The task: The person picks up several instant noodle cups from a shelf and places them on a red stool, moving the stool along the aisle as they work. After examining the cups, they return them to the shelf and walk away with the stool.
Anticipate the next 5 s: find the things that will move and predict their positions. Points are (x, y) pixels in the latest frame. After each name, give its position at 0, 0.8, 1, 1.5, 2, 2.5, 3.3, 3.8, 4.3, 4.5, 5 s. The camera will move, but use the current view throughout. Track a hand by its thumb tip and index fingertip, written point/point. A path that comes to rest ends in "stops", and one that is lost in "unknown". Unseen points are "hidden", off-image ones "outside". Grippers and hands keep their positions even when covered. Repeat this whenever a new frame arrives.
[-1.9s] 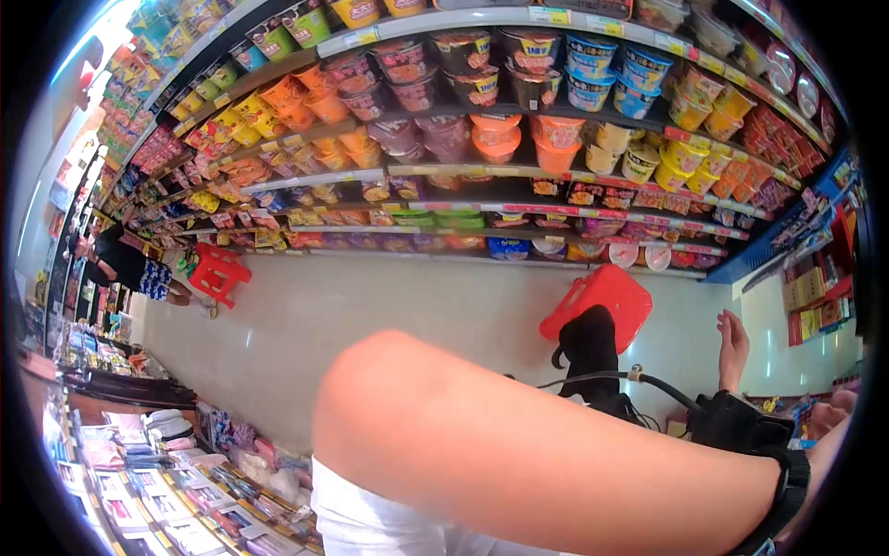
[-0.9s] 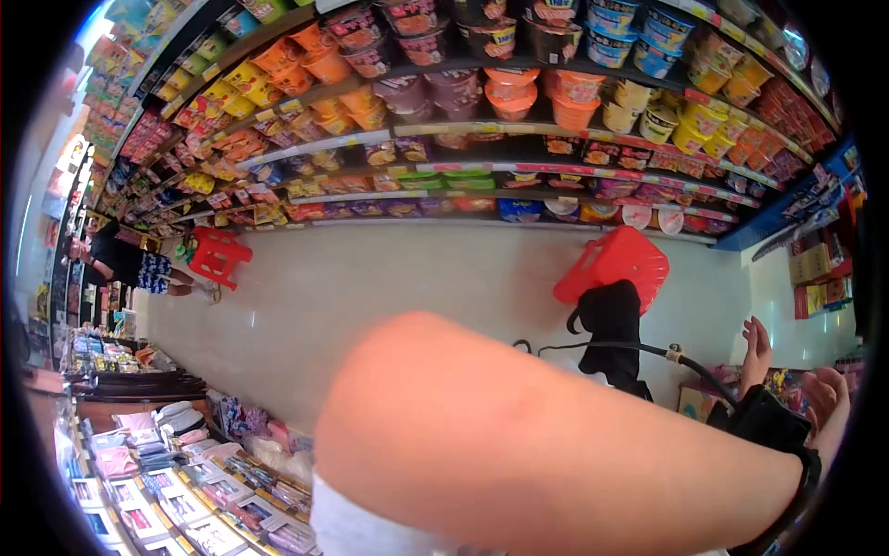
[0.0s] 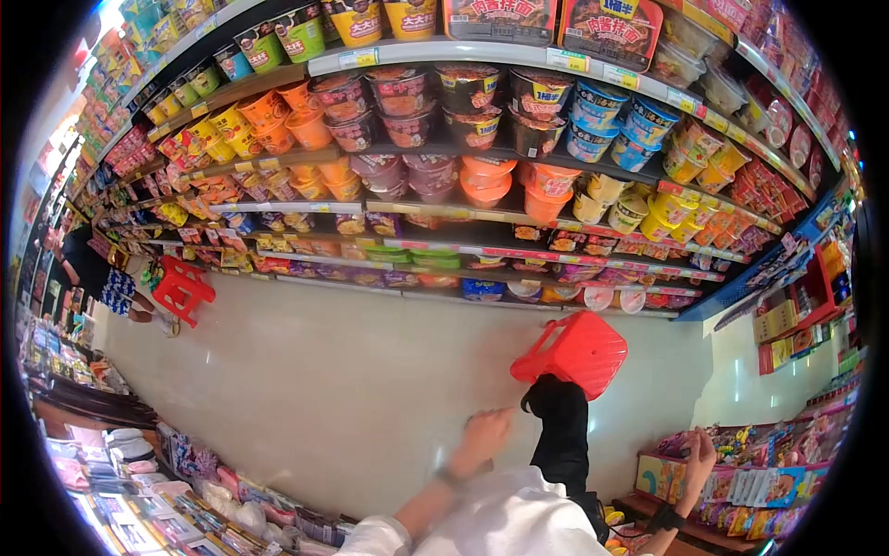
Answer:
left hand: (508, 424)/(512, 412) (504, 409)/(506, 400) (512, 410)/(514, 399) (503, 408)/(507, 394) (499, 400)/(505, 386) (496, 405)/(500, 394) (509, 409)/(512, 396) (506, 393)/(508, 379) (531, 387)/(547, 367) (545, 395)/(558, 374) (544, 405)/(549, 402)
right hand: (698, 437)/(697, 430) (700, 412)/(699, 405) (701, 412)/(700, 405) (698, 406)/(698, 401) (689, 371)/(686, 364) (684, 375)/(684, 363) (642, 369)/(640, 359) (645, 365)/(644, 354) (644, 355)/(641, 354) (635, 364)/(626, 375) (606, 386)/(603, 392)

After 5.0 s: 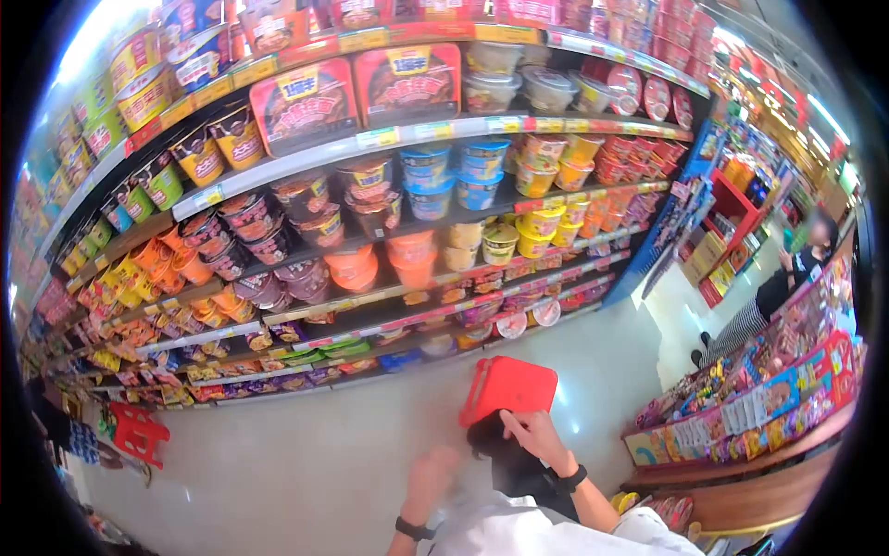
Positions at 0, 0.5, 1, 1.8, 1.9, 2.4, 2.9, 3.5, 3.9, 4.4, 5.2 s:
left hand: (451, 458)/(455, 453) (444, 466)/(443, 456) (445, 470)/(448, 464) (443, 467)/(447, 459) (443, 466)/(447, 459) (456, 463)/(460, 456) (438, 470)/(443, 464) (428, 477)/(431, 470) (418, 454)/(422, 446) (424, 461)/(420, 449) (425, 463)/(422, 456)
right hand: (505, 421)/(508, 426) (515, 432)/(512, 425) (565, 427)/(563, 418) (566, 411)/(566, 401) (570, 411)/(571, 399) (581, 419)/(582, 410) (571, 419)/(571, 411) (560, 413)/(560, 406) (575, 404)/(573, 398) (575, 403)/(572, 398) (569, 395)/(567, 389)

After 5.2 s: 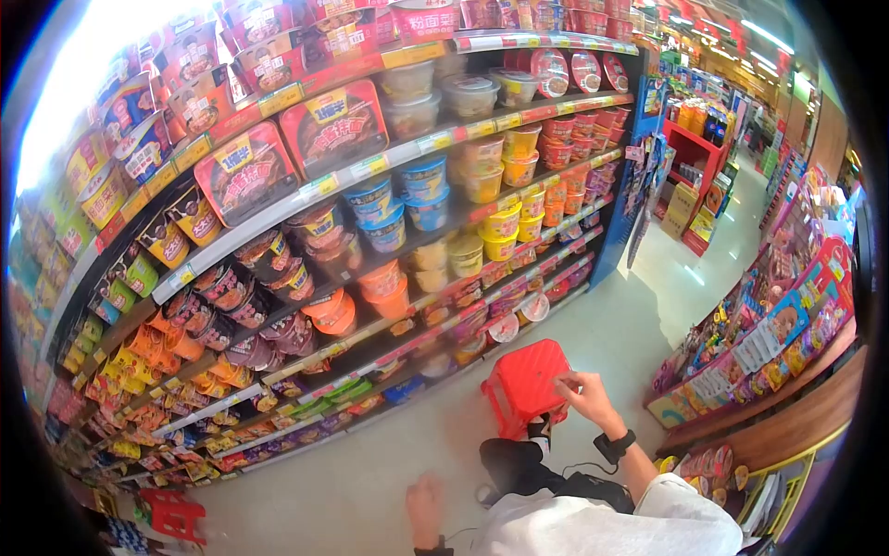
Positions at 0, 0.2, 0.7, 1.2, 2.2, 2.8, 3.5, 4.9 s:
left hand: (438, 482)/(434, 476) (434, 480)/(435, 474) (441, 479)/(436, 473) (464, 481)/(465, 472) (473, 469)/(475, 461) (471, 464)/(474, 456) (470, 469)/(473, 461) (476, 485)/(473, 482)
right hand: (560, 386)/(557, 380) (564, 386)/(560, 381) (571, 385)/(568, 383) (586, 395)/(584, 393) (601, 392)/(598, 385) (605, 393)/(602, 386) (599, 388)/(595, 382) (591, 395)/(586, 396)

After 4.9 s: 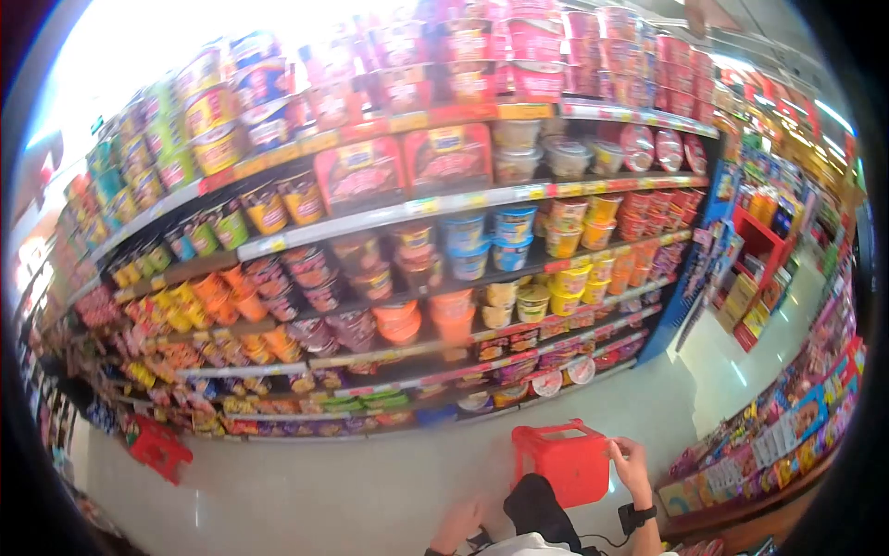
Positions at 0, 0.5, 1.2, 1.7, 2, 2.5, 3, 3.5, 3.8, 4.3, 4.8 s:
left hand: (483, 504)/(480, 502) (474, 502)/(474, 495) (479, 506)/(483, 496) (478, 505)/(482, 500) (474, 504)/(477, 500) (491, 497)/(494, 492) (520, 500)/(522, 494) (577, 507)/(572, 502) (589, 507)/(584, 502) (530, 533)/(527, 525) (420, 549)/(415, 541)
right hand: (612, 443)/(608, 444) (604, 437)/(600, 439) (603, 443)/(600, 443) (608, 447)/(605, 446) (608, 445)/(605, 444) (628, 448)/(625, 444) (673, 435)/(668, 433) (674, 411)/(669, 412) (657, 415)/(651, 417) (586, 444)/(579, 444) (522, 452)/(520, 451)

